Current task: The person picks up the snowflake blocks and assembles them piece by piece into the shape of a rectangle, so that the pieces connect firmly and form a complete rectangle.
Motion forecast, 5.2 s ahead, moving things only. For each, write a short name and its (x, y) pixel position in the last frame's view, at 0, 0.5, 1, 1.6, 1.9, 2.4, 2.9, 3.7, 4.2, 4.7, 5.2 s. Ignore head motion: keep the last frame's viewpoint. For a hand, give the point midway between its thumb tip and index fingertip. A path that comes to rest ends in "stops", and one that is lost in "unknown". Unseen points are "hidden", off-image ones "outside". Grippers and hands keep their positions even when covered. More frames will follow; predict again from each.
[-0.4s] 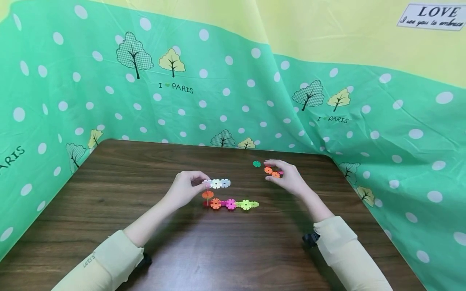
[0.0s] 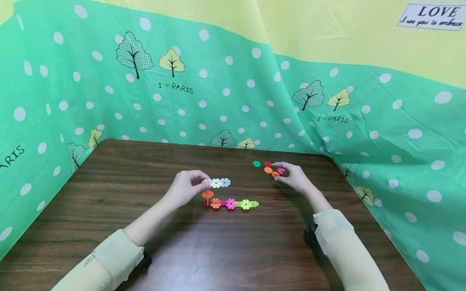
orange snowflake block: (275, 174) (275, 175) (275, 175) (275, 174) (272, 172) (267, 168) (257, 169) (239, 181) (234, 183) (233, 187) (233, 187)
left hand: (217, 185) (217, 185) (217, 185) (216, 185) (216, 185) (217, 184) (217, 185) (219, 184) (221, 185) (227, 188) (227, 189)
right hand: (281, 172) (283, 173) (283, 175) (281, 174) (279, 173) (273, 166) (264, 167) (245, 179) (240, 181) (239, 184) (239, 185)

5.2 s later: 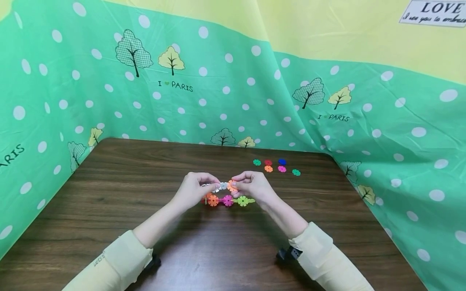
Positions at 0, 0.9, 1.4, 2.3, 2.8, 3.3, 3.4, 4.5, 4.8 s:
green snowflake block: (257, 162) (257, 162) (257, 162) (257, 162) (257, 162) (257, 163) (257, 163) (258, 174) (258, 174)
left hand: (227, 187) (226, 188) (222, 186) (220, 185) stops
right hand: (238, 183) (238, 183) (249, 173) (263, 164) (263, 165) (263, 166) (263, 166) (263, 175) (263, 177)

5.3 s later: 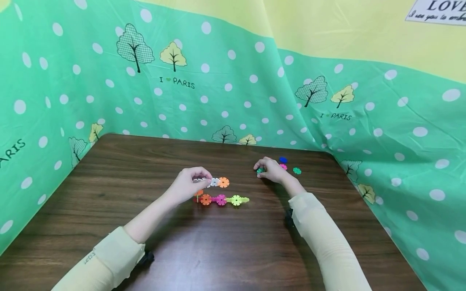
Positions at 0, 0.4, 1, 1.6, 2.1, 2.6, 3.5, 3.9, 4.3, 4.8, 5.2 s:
green snowflake block: (260, 171) (258, 167) (257, 161) (247, 166) (238, 175) (232, 179) stops
right hand: (263, 173) (262, 168) (260, 162) (252, 168) (245, 176) (240, 180) (237, 183) (237, 184) (238, 184) (237, 182) (246, 175)

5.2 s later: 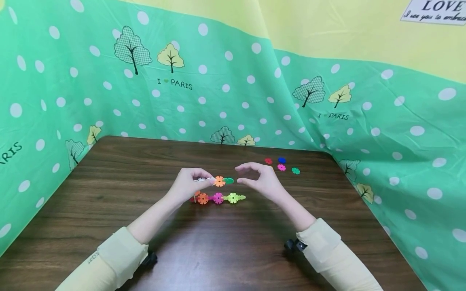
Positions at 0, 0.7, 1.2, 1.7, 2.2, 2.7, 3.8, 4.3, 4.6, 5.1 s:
orange snowflake block: (269, 171) (269, 171) (269, 171) (268, 171) (270, 172) (268, 172) (256, 167) (245, 175) (239, 181) (237, 183)
right hand: (245, 176) (265, 170) (272, 171) (274, 170) (275, 173) (273, 173) (261, 166) (250, 173) (245, 178) (242, 181)

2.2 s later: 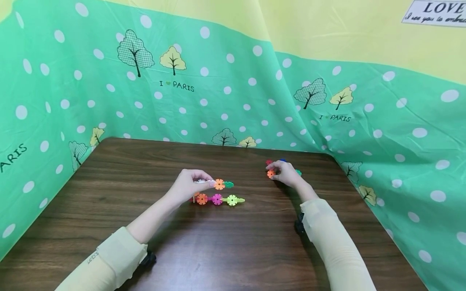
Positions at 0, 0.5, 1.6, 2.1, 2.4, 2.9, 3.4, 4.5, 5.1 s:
orange snowflake block: (271, 174) (269, 173) (257, 169) (246, 177) (240, 182) (237, 185) (238, 186) (234, 189) (234, 185)
left hand: (221, 185) (220, 184) (220, 183) (220, 183) (220, 183) (220, 184) (227, 187) (229, 188) (230, 189)
right hand: (277, 175) (275, 175) (262, 168) (251, 175) (246, 179) (243, 182) stops

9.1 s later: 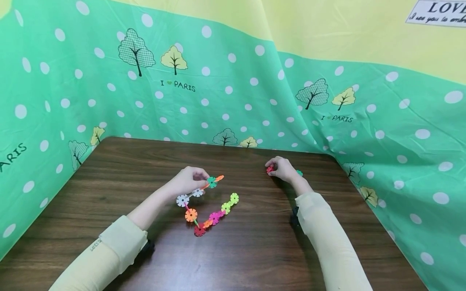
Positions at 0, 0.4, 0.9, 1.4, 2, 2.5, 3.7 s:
orange snowflake block: (206, 187) (207, 187) (208, 186) (209, 186) (212, 189) hidden (211, 195)
orange snowflake block: (220, 178) (221, 178) (222, 177) (224, 177) (226, 180) (229, 181) (227, 185)
red snowflake block: (269, 170) (267, 167) (261, 165) (258, 162) (247, 169) (239, 175) (235, 181)
left hand: (216, 184) (219, 183) (220, 182) (222, 182) (224, 186) (226, 187) (229, 189)
right hand: (275, 171) (273, 170) (267, 166) (263, 164) (254, 171) (246, 178) (241, 184)

